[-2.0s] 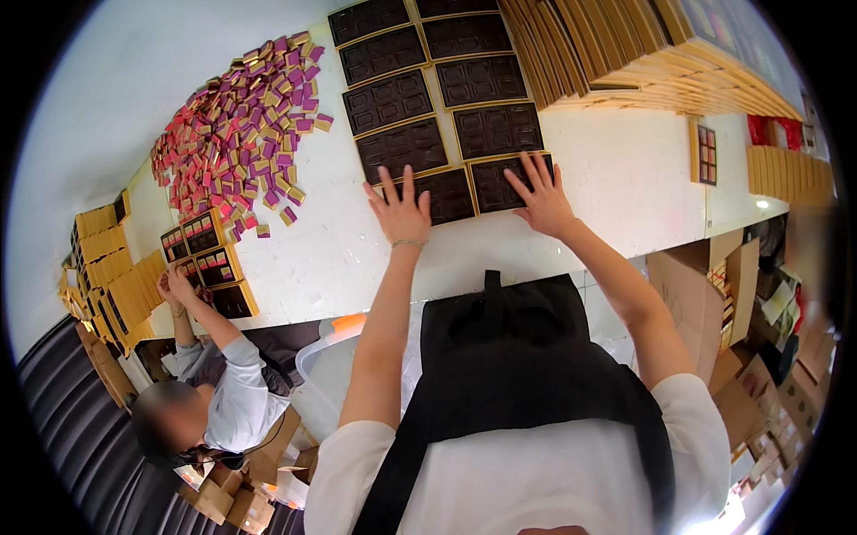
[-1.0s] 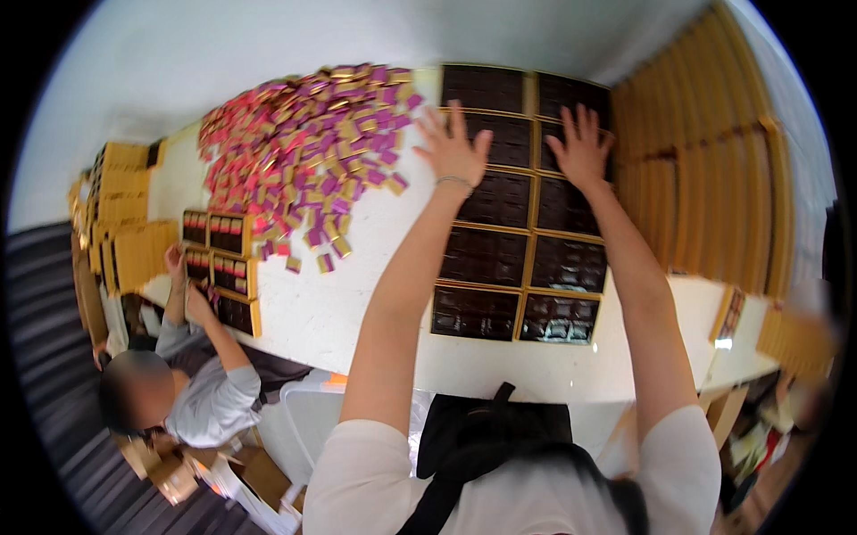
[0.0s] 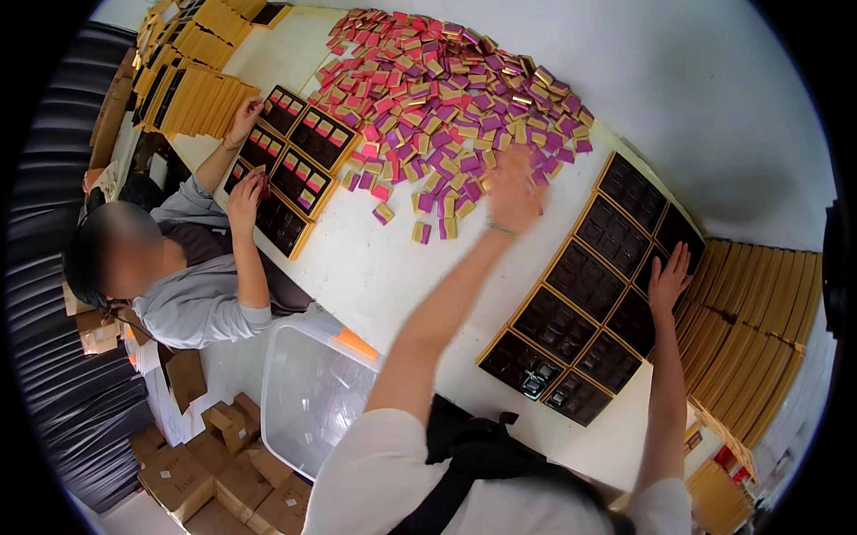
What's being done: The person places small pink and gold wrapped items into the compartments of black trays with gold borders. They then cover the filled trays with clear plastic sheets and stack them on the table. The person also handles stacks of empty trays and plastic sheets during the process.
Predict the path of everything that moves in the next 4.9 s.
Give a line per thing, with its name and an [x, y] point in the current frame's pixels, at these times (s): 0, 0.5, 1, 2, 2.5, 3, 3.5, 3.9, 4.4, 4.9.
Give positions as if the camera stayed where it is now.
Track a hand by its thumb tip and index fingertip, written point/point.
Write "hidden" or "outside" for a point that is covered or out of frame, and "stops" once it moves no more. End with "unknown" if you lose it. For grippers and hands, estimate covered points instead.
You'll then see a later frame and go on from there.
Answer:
pink and gold wrapped item: hidden hidden hidden hidden hidden hidden [441, 97] [488, 118] [640, 205] [629, 207]
left hand: [542, 183]/[525, 145] [413, 70]/[407, 49] [400, 82]/[390, 69] [426, 122]/[380, 86] [408, 117]/[369, 115] [428, 107]/[400, 87] [409, 97]/[405, 95] [429, 110]/[442, 113] [591, 176]/[587, 155] [605, 209]/[604, 194]
right hand: [653, 254]/[675, 237] [533, 181]/[540, 146] [461, 109]/[456, 87] [405, 82]/[412, 73] [395, 82]/[408, 80] [405, 70]/[409, 88] [443, 77]/[434, 84] [488, 112]/[486, 106] [642, 194]/[647, 192] [630, 222]/[630, 209]

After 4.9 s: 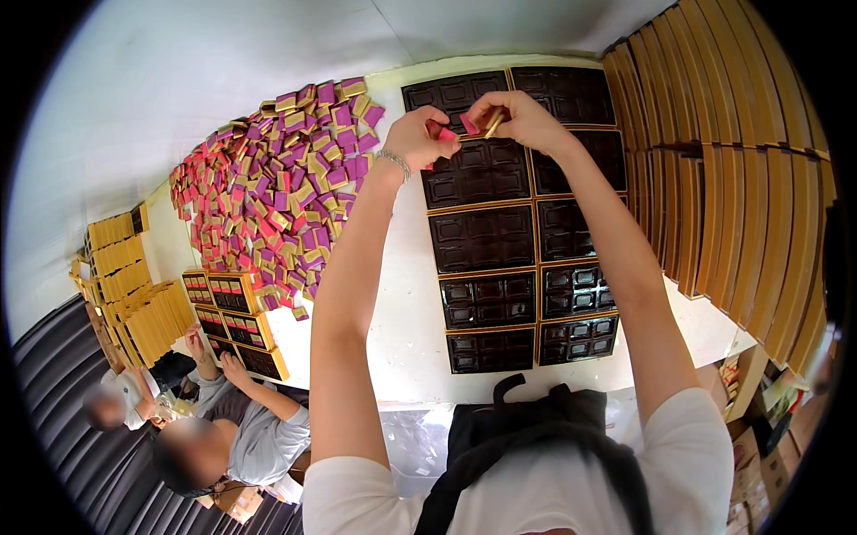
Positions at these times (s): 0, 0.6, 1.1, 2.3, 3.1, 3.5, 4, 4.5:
pink and gold wrapped item: hidden [458, 136] [415, 97] [425, 95] stops
pink and gold wrapped item: [470, 123] [474, 115] [465, 115] [457, 90] stops
pink and gold wrapped item: hidden hidden hidden [462, 120] [497, 82] [490, 83] stops
left hand: [453, 146]/[444, 129] [463, 151]/[459, 123] [412, 96]/[416, 86] [459, 129]/[449, 102] [445, 157]/[439, 131] [461, 184]/[456, 153] [480, 169]/[486, 152] [474, 162]/[473, 140]
right hand: [490, 132]/[476, 122] [481, 114]/[475, 99] [475, 130]/[474, 121] [494, 91]/[472, 72] [501, 77]/[491, 68] [486, 120]/[479, 88] [515, 153]/[493, 141] [504, 153]/[507, 145]

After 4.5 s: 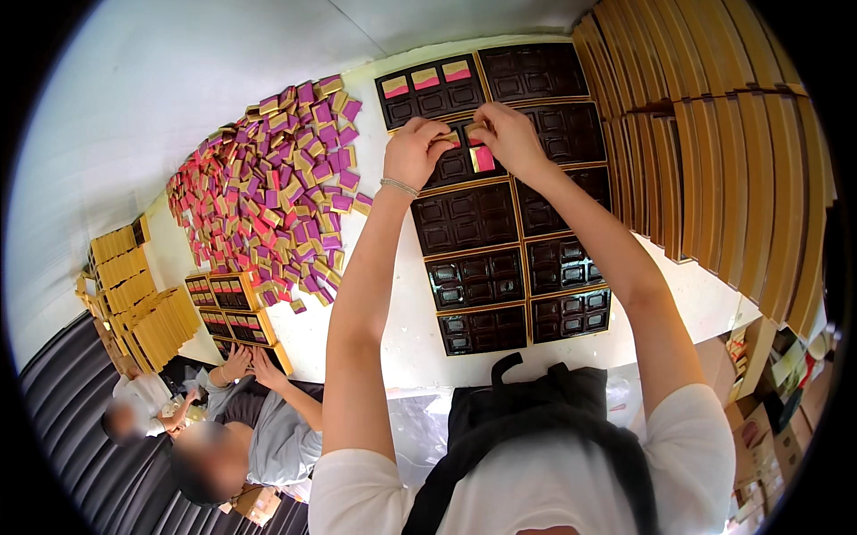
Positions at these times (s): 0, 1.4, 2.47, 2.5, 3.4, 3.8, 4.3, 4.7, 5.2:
pink and gold wrapped item: [482, 158] [496, 146] hidden hidden [500, 61] stops
pink and gold wrapped item: hidden hidden hidden hidden [435, 144] [493, 137] [523, 127] stops
pink and gold wrapped item: hidden hidden hidden hidden [460, 161] [539, 133] [559, 120] [555, 121] [547, 124]
left hand: [449, 147]/[446, 125] [479, 144]/[484, 138] [248, 152]/[227, 147] [250, 151]/[230, 145] [442, 168]/[422, 136] [484, 136]/[485, 117] [513, 127]/[514, 119] [498, 126]/[499, 101] [499, 122]/[496, 105]
right hand: [478, 134]/[479, 126] [517, 153]/[507, 150] [507, 83]/[506, 48] [508, 83]/[507, 49] [455, 156]/[445, 127] [537, 130]/[536, 108] [565, 129]/[568, 119] [567, 130]/[565, 119] [560, 154]/[552, 129]

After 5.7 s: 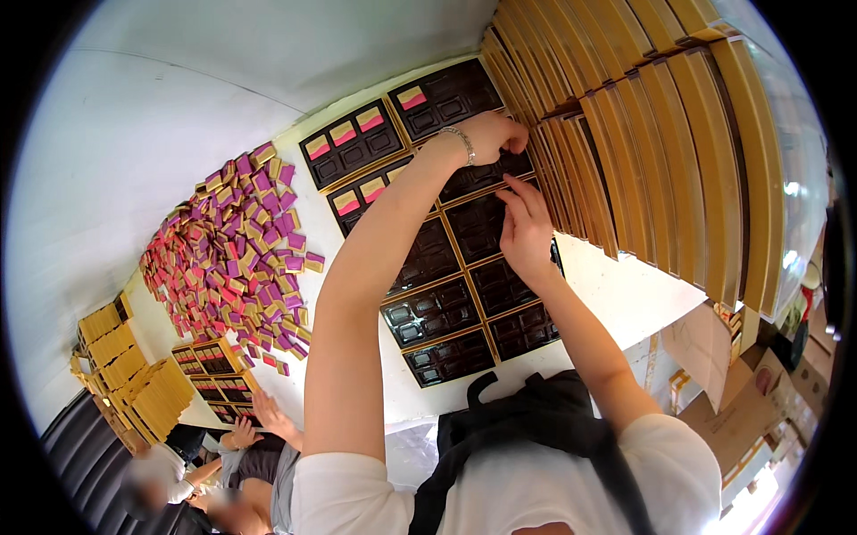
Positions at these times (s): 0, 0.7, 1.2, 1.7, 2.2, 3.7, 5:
pink and gold wrapped item: [513, 139] [475, 143] [487, 140] [500, 136] stops
purple and gold wrapped item: hidden hidden hidden [294, 189] [324, 152] [362, 149] [362, 149]
purple and gold wrapped item: hidden hidden hidden [268, 216] [304, 201] [339, 161] [339, 161]
purple and gold wrapped item: hidden hidden hidden hidden hidden [273, 186] [380, 142]
purple and gold wrapped item: hidden hidden hidden hidden hidden [258, 217] [362, 222]
left hand: [487, 145]/[511, 143] [491, 195]/[471, 150] [307, 198]/[291, 186] [290, 220]/[268, 209] [298, 193]/[292, 193] [263, 217]/[254, 208] [304, 226]/[287, 233]
right hand: [510, 210]/[503, 189] [487, 166]/[493, 133] [436, 140]/[426, 120] [306, 194]/[303, 184] [330, 148]/[316, 144] [290, 190]/[288, 181] [347, 182]/[334, 171]

